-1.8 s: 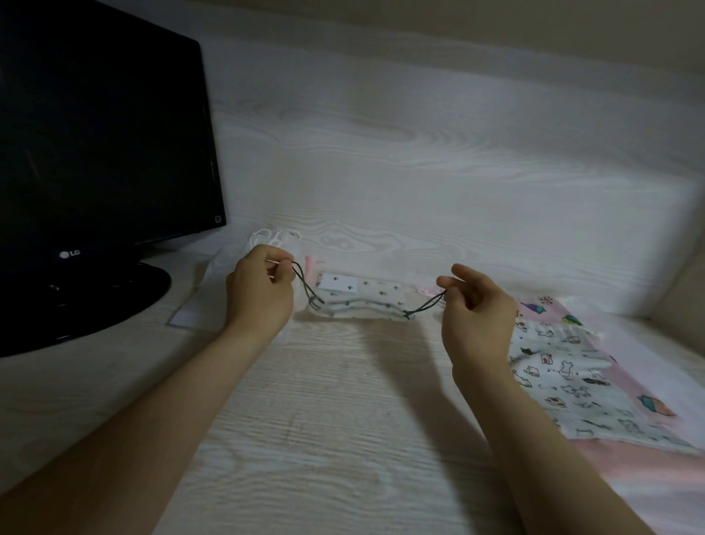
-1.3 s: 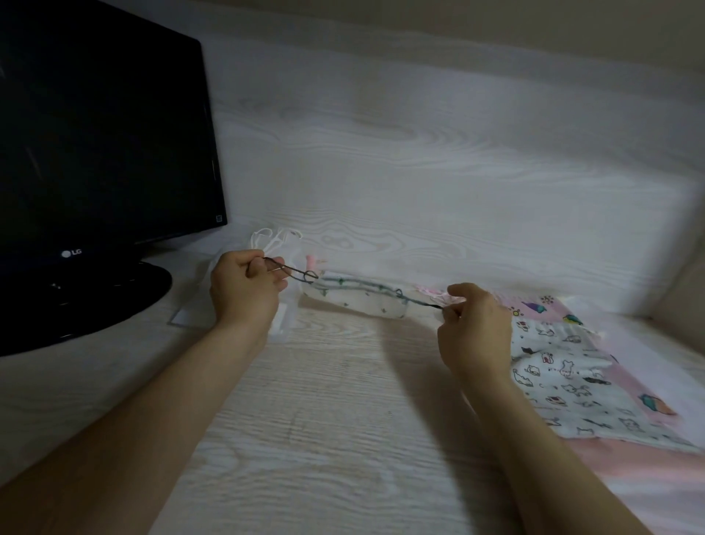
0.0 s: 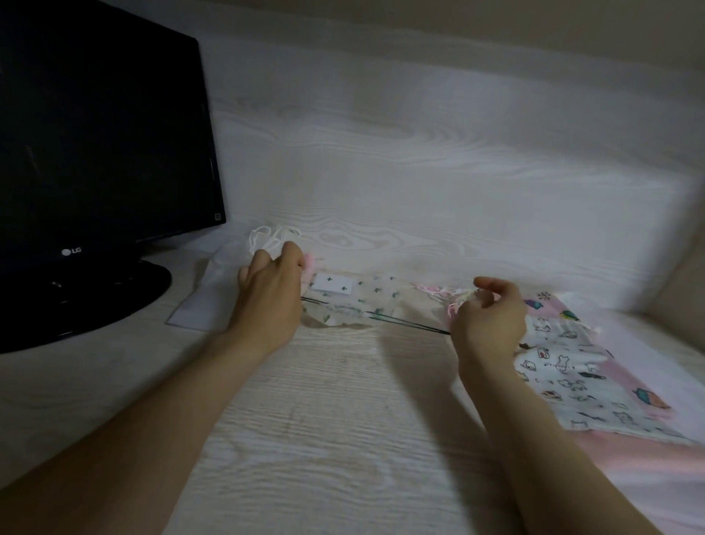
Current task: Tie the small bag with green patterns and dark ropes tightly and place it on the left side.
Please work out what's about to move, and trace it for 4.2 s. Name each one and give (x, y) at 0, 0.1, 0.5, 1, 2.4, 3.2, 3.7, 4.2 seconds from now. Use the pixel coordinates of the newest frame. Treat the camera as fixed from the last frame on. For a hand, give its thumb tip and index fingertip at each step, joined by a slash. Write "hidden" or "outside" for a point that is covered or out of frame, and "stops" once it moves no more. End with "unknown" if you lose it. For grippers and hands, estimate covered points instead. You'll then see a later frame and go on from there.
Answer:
translucent drawstring bag with green cactus print: (352, 300) (348, 299) (345, 300) (353, 309) (356, 299) (360, 313) (360, 317) (356, 332)
left hand: (279, 277)/(297, 269) (269, 293)/(295, 269) (263, 290)/(287, 266) (305, 302)/(288, 327) (348, 299)/(347, 268) (353, 304)/(373, 267) (346, 298)/(344, 304) (367, 312)/(372, 331)
right hand: (490, 303)/(483, 280) (473, 312)/(467, 281) (468, 320)/(454, 303) (399, 321)/(402, 319) (385, 301)/(367, 292) (365, 300)/(357, 319) (399, 299)/(384, 304) (395, 281)/(377, 264)

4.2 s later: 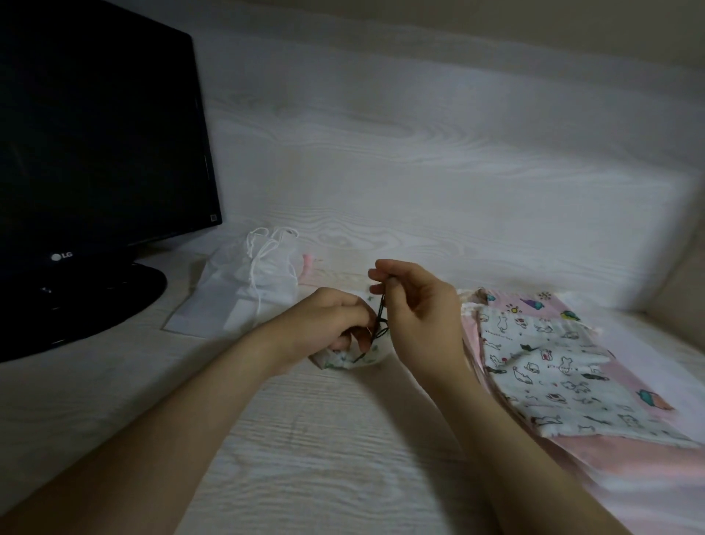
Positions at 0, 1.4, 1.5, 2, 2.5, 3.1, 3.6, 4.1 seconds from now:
translucent drawstring bag with green cactus print: (358, 336) (358, 307) (358, 308) (355, 310) (348, 312) (363, 311) stops
left hand: (369, 317)/(375, 335) (344, 312)/(350, 312) (346, 307)/(356, 310) (345, 283)/(336, 306) (317, 257)/(304, 270) (358, 324)/(334, 316) (337, 304)/(323, 326) (351, 294)/(330, 322)
right hand: (398, 284)/(379, 267) (368, 308)/(357, 322) (369, 304)/(358, 319) (380, 292)/(372, 308) (378, 313)/(359, 318) (385, 315)/(379, 327) (379, 313)/(372, 327) (376, 302)/(389, 329)

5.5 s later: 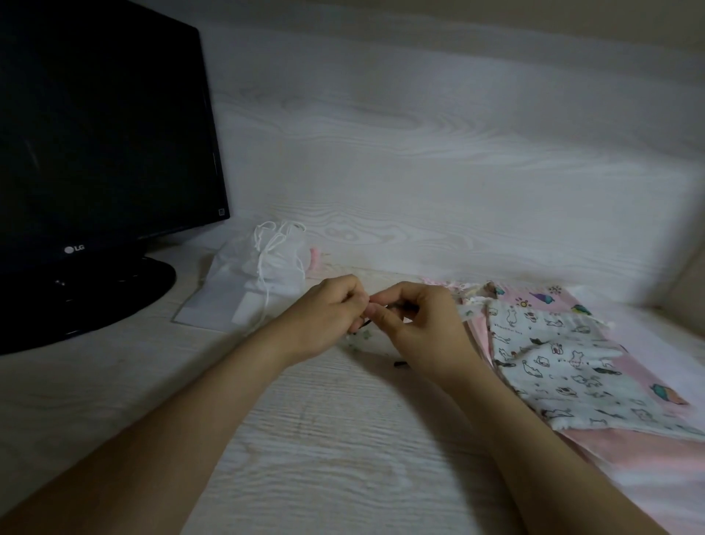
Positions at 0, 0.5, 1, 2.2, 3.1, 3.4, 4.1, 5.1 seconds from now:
left hand: (363, 295)/(361, 315) (370, 301)/(373, 316) (361, 307)/(363, 319) (369, 306)/(375, 321) (370, 300)/(381, 312) (367, 314)/(374, 323) (355, 318)/(356, 308) (376, 321)/(379, 311)
right hand: (368, 303)/(367, 306) (392, 298)/(392, 309) (394, 304)/(388, 318) (392, 295)/(386, 286) (367, 311)/(372, 306) (381, 310)/(368, 306) (376, 314)/(375, 323) (391, 318)/(382, 322)

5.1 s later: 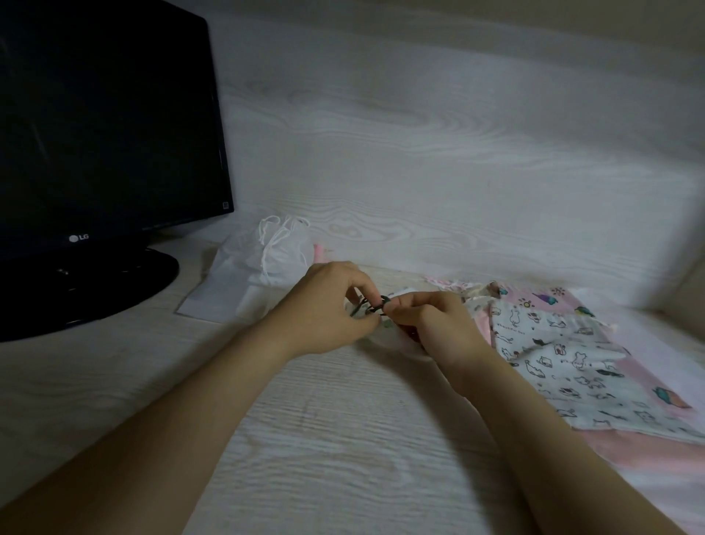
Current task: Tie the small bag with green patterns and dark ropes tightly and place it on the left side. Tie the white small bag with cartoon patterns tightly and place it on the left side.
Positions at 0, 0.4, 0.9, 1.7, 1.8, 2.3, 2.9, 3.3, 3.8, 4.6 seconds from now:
translucent drawstring bag with green cactus print: (391, 325) (385, 319) (383, 321) (388, 311) (391, 310) (371, 290) (240, 239) (227, 259) (206, 266) (263, 285)
left hand: (380, 317)/(384, 307) (356, 268)/(358, 292) (336, 257)/(333, 263) (339, 281)/(346, 269) (342, 294)/(362, 265) (353, 286)/(366, 260) (258, 192)/(241, 181) (260, 276)/(272, 230) (281, 271)/(278, 254) (411, 343)/(412, 331)
right hand: (395, 314)/(386, 319) (396, 303)/(392, 312) (396, 301)/(395, 295) (426, 305)/(409, 285) (434, 306)/(412, 280) (416, 255)/(418, 228) (325, 248)/(326, 214) (284, 281)/(294, 246) (332, 271)/(325, 257) (491, 318)/(493, 307)

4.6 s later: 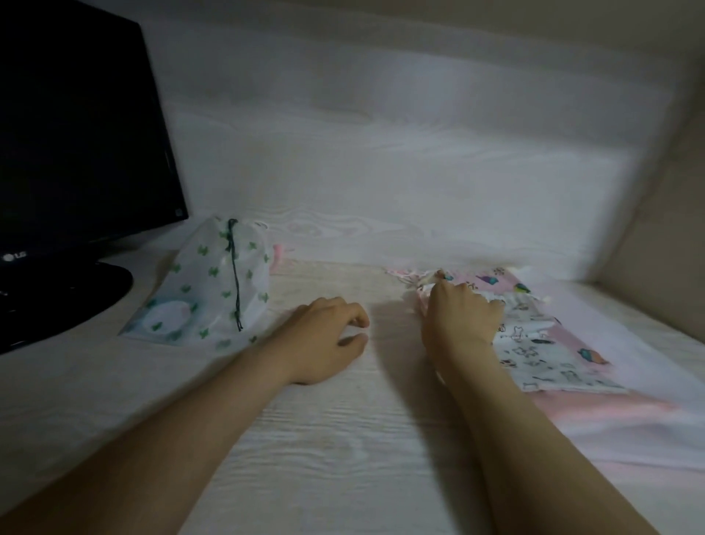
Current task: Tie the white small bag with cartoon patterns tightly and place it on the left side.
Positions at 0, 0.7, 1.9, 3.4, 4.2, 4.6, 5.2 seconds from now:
white drawstring bag with cartoon cat print: (525, 344) (332, 286) (354, 325) (331, 306) (321, 306) (317, 307) (317, 313)
left hand: (368, 332)/(369, 321) (307, 281)/(330, 258) (338, 350)/(340, 342) (264, 265)/(266, 284) (234, 264)/(229, 293) (223, 259)/(225, 288) (293, 286)/(278, 264)
right hand: (442, 302)/(444, 291) (349, 285)/(338, 265) (395, 312)/(389, 309) (409, 286)/(394, 272) (450, 285)/(434, 261) (417, 308)/(396, 290) (345, 328)/(329, 309)

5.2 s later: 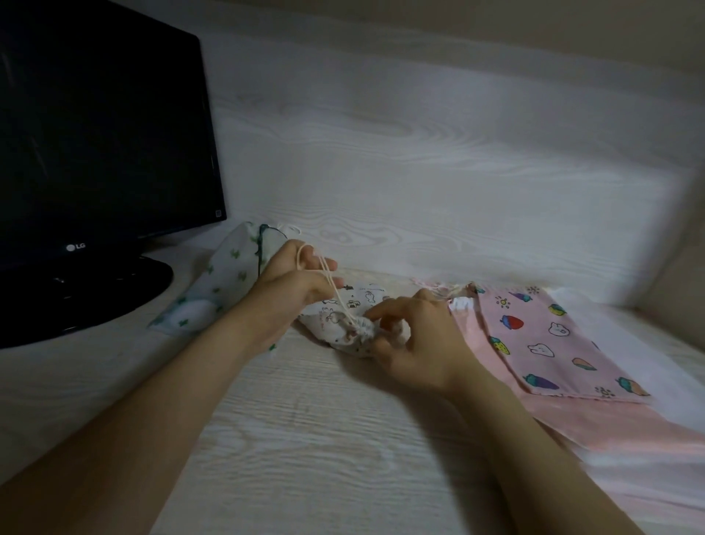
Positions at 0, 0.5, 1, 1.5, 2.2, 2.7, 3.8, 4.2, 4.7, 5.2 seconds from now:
white drawstring bag with cartoon cat print: (347, 320) (353, 337) (359, 342) (361, 350) (370, 344) (371, 330) (366, 339) (370, 343) (367, 344) (358, 343)
left hand: (328, 291)/(315, 269) (356, 327)/(349, 288) (365, 328)/(350, 256) (370, 343)/(379, 245) (376, 318)/(374, 326) (359, 282)/(359, 295) (369, 313)/(351, 324) (374, 335)/(385, 337) (386, 320)/(389, 329) (370, 313)/(371, 331)
right hand: (380, 336)/(362, 316) (384, 328)/(384, 345) (400, 315)/(376, 314) (376, 305)/(376, 328) (398, 288)/(383, 286) (393, 289)/(388, 292) (411, 298)/(393, 307) (403, 299)/(379, 285) (392, 295)/(385, 279) (361, 322)/(363, 303)

